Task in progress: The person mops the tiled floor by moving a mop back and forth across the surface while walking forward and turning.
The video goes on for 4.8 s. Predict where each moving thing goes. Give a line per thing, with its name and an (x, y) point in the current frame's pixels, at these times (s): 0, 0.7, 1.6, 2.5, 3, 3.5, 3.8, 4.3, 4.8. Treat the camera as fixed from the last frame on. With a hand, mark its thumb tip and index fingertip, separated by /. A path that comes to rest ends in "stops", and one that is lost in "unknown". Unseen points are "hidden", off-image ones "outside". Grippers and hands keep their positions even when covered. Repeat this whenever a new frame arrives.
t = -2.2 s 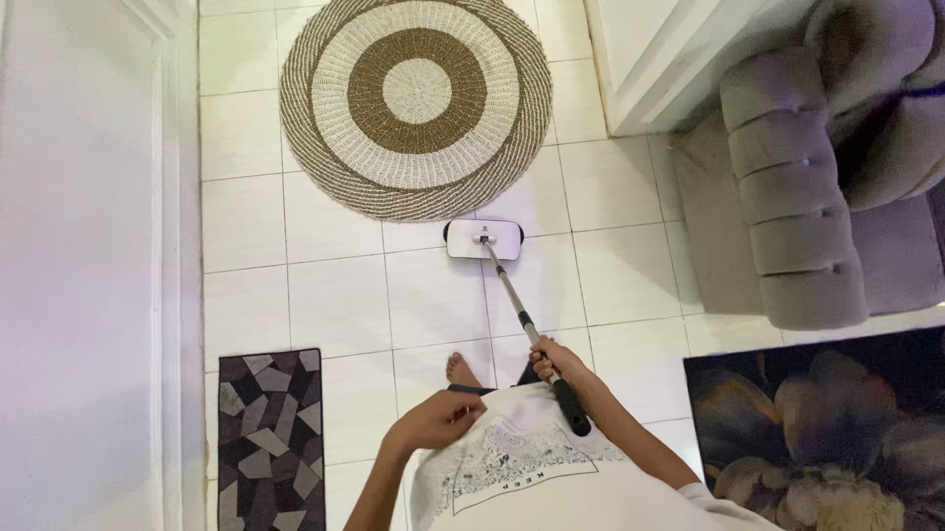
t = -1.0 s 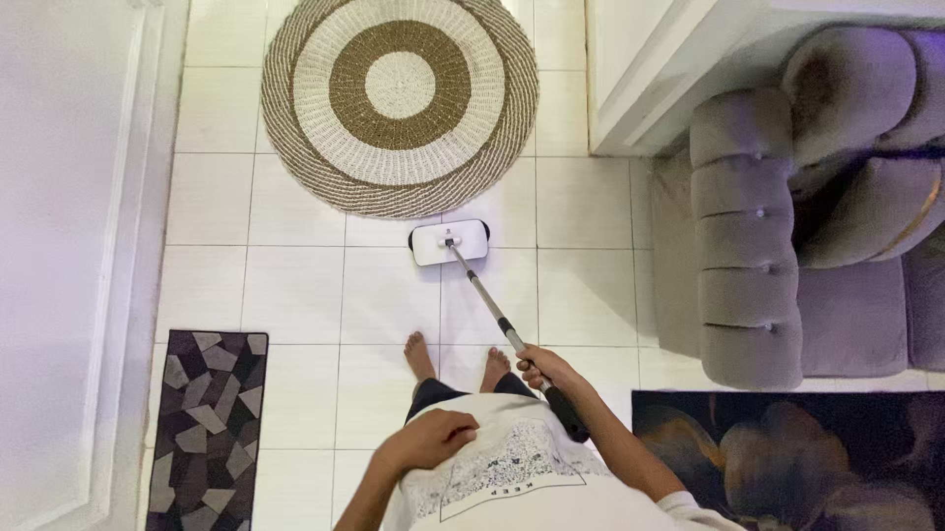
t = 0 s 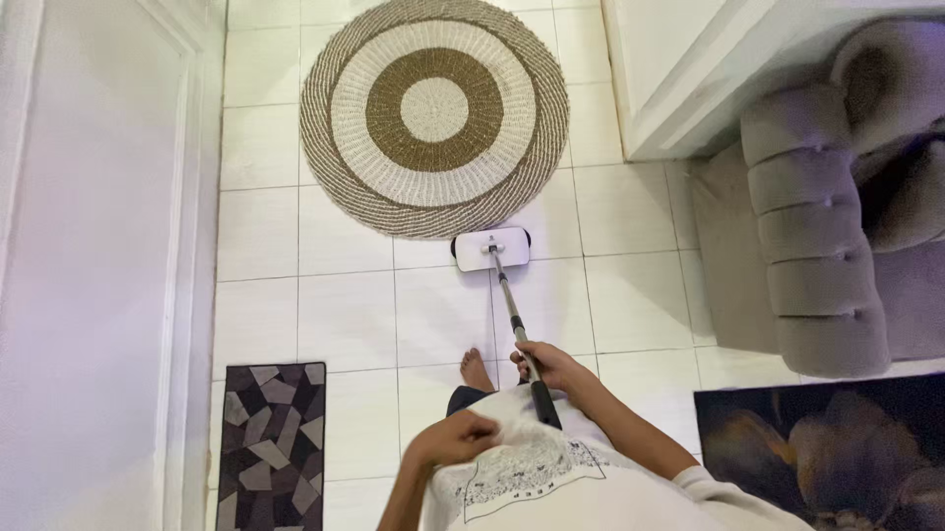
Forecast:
white flat mop with metal handle: (492, 249) (514, 254) (515, 302) (400, 292) (435, 312) (539, 290) (617, 262) (661, 256) (622, 312)
left hand: (501, 435)/(485, 436) (539, 366)/(536, 364) (606, 394)/(601, 377) (499, 361)/(496, 350) (542, 381)/(532, 368) (622, 393)/(620, 372) (639, 384)/(653, 369) (661, 388)/(671, 369) (664, 420)/(672, 407)
right hand: (519, 342)/(520, 348) (574, 348)/(577, 356) (627, 410)/(627, 407) (509, 387)/(508, 383) (558, 383)/(571, 391) (654, 408)/(647, 410) (639, 397)/(638, 395) (659, 392)/(660, 388) (680, 433)/(686, 437)

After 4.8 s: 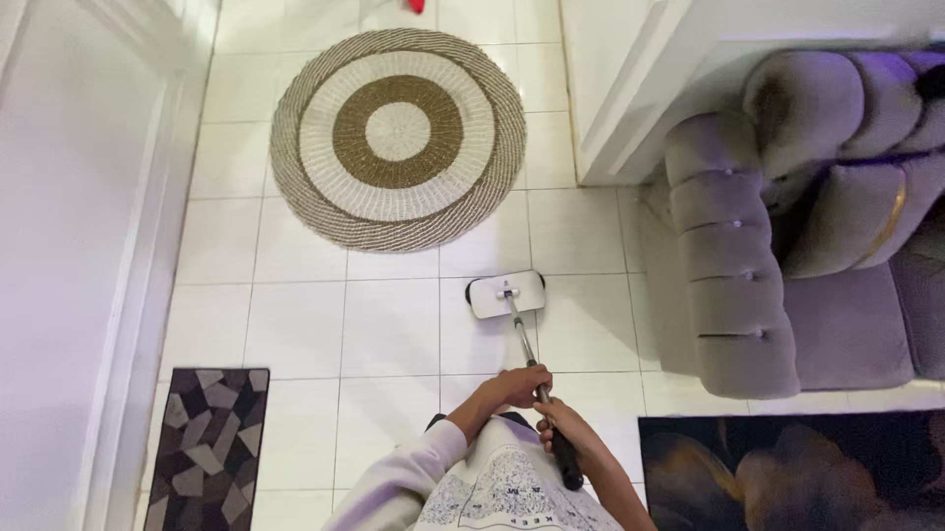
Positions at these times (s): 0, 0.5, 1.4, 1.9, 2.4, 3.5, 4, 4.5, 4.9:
white flat mop with metal handle: (506, 295) (412, 351) (418, 392) (573, 378) (584, 309) (549, 264) (547, 351) (491, 374) (407, 415)
left hand: (541, 403)/(549, 390) (490, 461)/(484, 443) (516, 508)/(520, 491) (627, 522)/(630, 508) (613, 449)/(620, 433) (647, 369)/(640, 346) (698, 419)/(679, 406) (631, 420)/(619, 407) (553, 448)/(544, 428)
right hand: (537, 405)/(544, 411) (468, 477)/(469, 465) outside outside (621, 466)/(628, 488) (658, 374)/(645, 368) (723, 420)/(704, 405) (646, 432)/(630, 419) (563, 467)/(548, 445)

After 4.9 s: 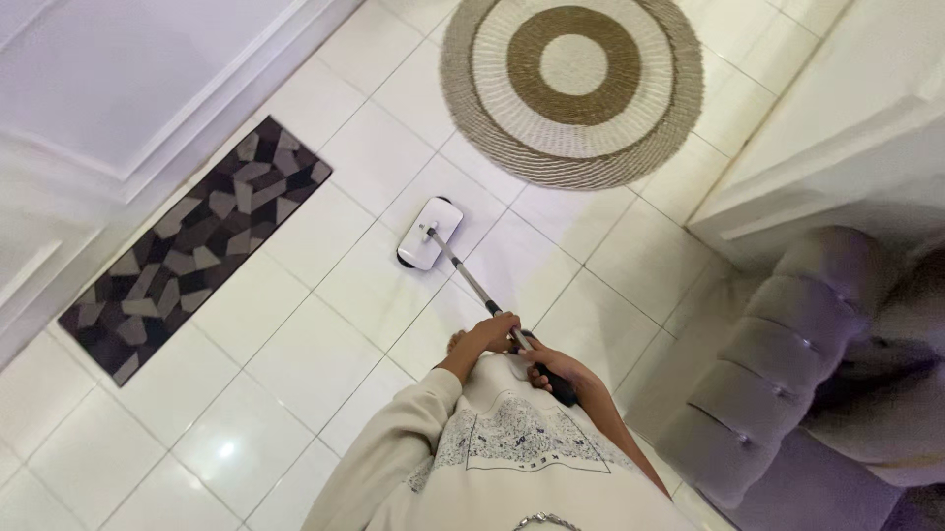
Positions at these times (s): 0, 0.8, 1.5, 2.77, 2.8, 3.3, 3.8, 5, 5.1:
white flat mop with metal handle: (430, 233) (358, 178) (352, 117) (376, 89) (376, 92) (335, 154) (284, 181) (325, 128) (324, 119)
left hand: (519, 346)/(521, 328) (465, 271)/(462, 254) (449, 216)/(441, 206) (344, 228)/(358, 220) (339, 232)/(355, 225) (289, 281)/(301, 278) (232, 309)/(237, 304) (281, 236)/(307, 217) (298, 226)/(322, 213)
right hand: (522, 353)/(518, 337) (467, 268)/(458, 264) (448, 185)/(457, 197) (323, 213)/(328, 211) (319, 220)/(321, 221) (234, 284)/(232, 289) (150, 306)/(169, 307) (251, 250)/(245, 252) (262, 241)/(261, 236)

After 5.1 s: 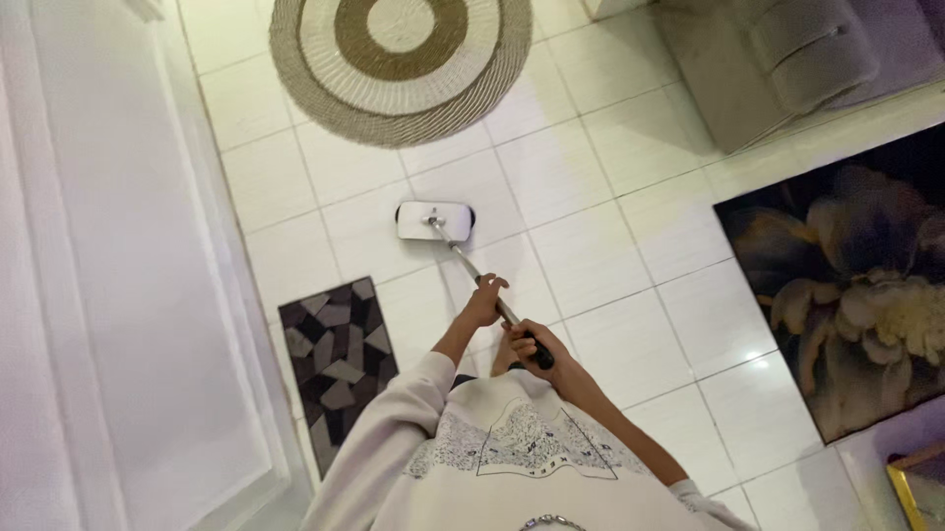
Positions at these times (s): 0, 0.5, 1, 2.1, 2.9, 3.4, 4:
white flat mop with metal handle: (434, 221) (529, 178) (542, 113) outside outside (667, 75) (745, 130)
left hand: (505, 304)/(506, 276) (567, 306)/(579, 289) (558, 234)/(573, 226) (623, 100)/(618, 86) (670, 112)/(665, 99) (737, 170)/(726, 161) (827, 207)/(806, 200)
right hand: (519, 330)/(512, 329) (573, 300)/(573, 305) (564, 232)/(569, 242) (621, 103)/(625, 108) (672, 108)/(680, 111) (742, 190)/(752, 189) (842, 205)/(861, 207)

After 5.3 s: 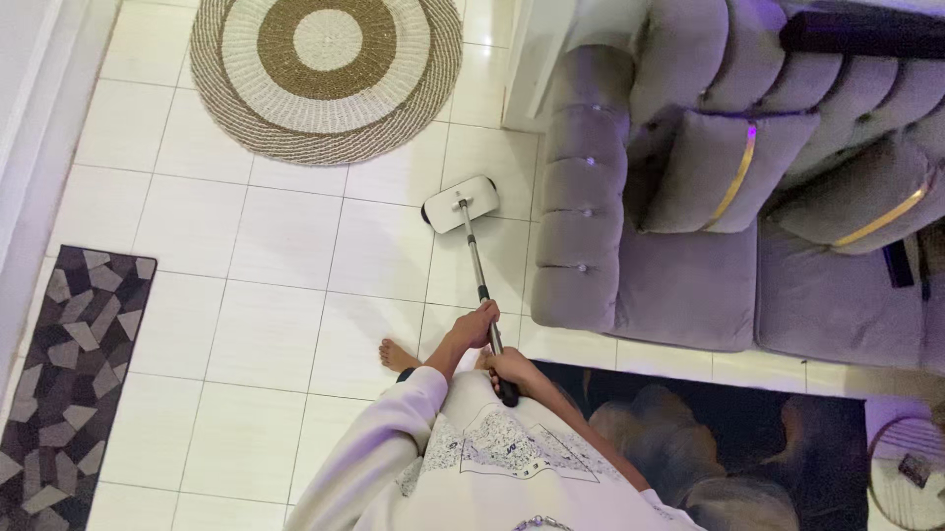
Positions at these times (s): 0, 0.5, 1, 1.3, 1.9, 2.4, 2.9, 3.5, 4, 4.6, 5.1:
white flat mop with metal handle: (461, 205) (360, 233) (247, 231) (206, 208) (170, 168) (126, 105) (58, 81) (92, 79) (108, 108) (202, 116) (230, 94)
left hand: (498, 328)/(498, 314) (472, 343)/(468, 323) (370, 313)/(369, 299) (322, 286)/(322, 272) (266, 245)/(264, 235) (197, 205)/(195, 196) (144, 145)/(131, 141) (171, 176)/(161, 167) (213, 173)/(212, 170) (270, 189)/(274, 184) (293, 191)/(296, 180)
right hand: (485, 358)/(489, 366) (486, 364)/(494, 369) (375, 333)/(375, 335) (327, 306)/(326, 309) (202, 226)/(219, 217) (33, 198)/(66, 206) outside (69, 166)/(106, 156) (99, 109)/(120, 96) (156, 113)/(160, 127) (231, 124)/(229, 140)

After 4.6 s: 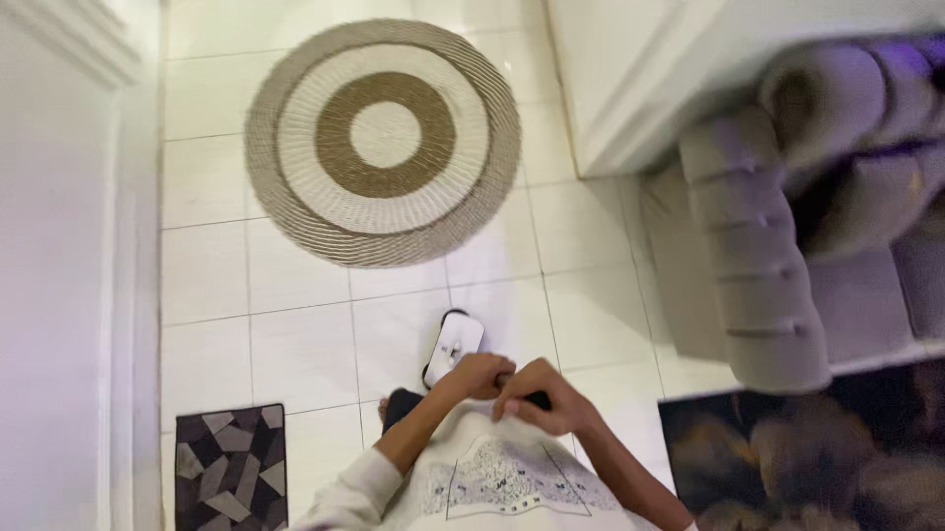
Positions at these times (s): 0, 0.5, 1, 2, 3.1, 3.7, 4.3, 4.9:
white flat mop with metal handle: (453, 350) (474, 315) (425, 339) (163, 380) (444, 368) (565, 294) (584, 207) (588, 172)
left hand: (509, 387)/(507, 378) (550, 388)/(547, 373) (502, 396)/(496, 386) (325, 392)/(315, 379) (423, 439)/(441, 442) (516, 393)/(518, 389) (555, 365)/(565, 353) (586, 319)/(596, 309)
right hand: (507, 408)/(501, 416) (599, 394)/(578, 402) (533, 438)/(522, 437) (359, 390)/(348, 394) (358, 496)/(343, 491) (467, 444)/(458, 410) (554, 427)/(557, 385) (603, 368)/(596, 328)

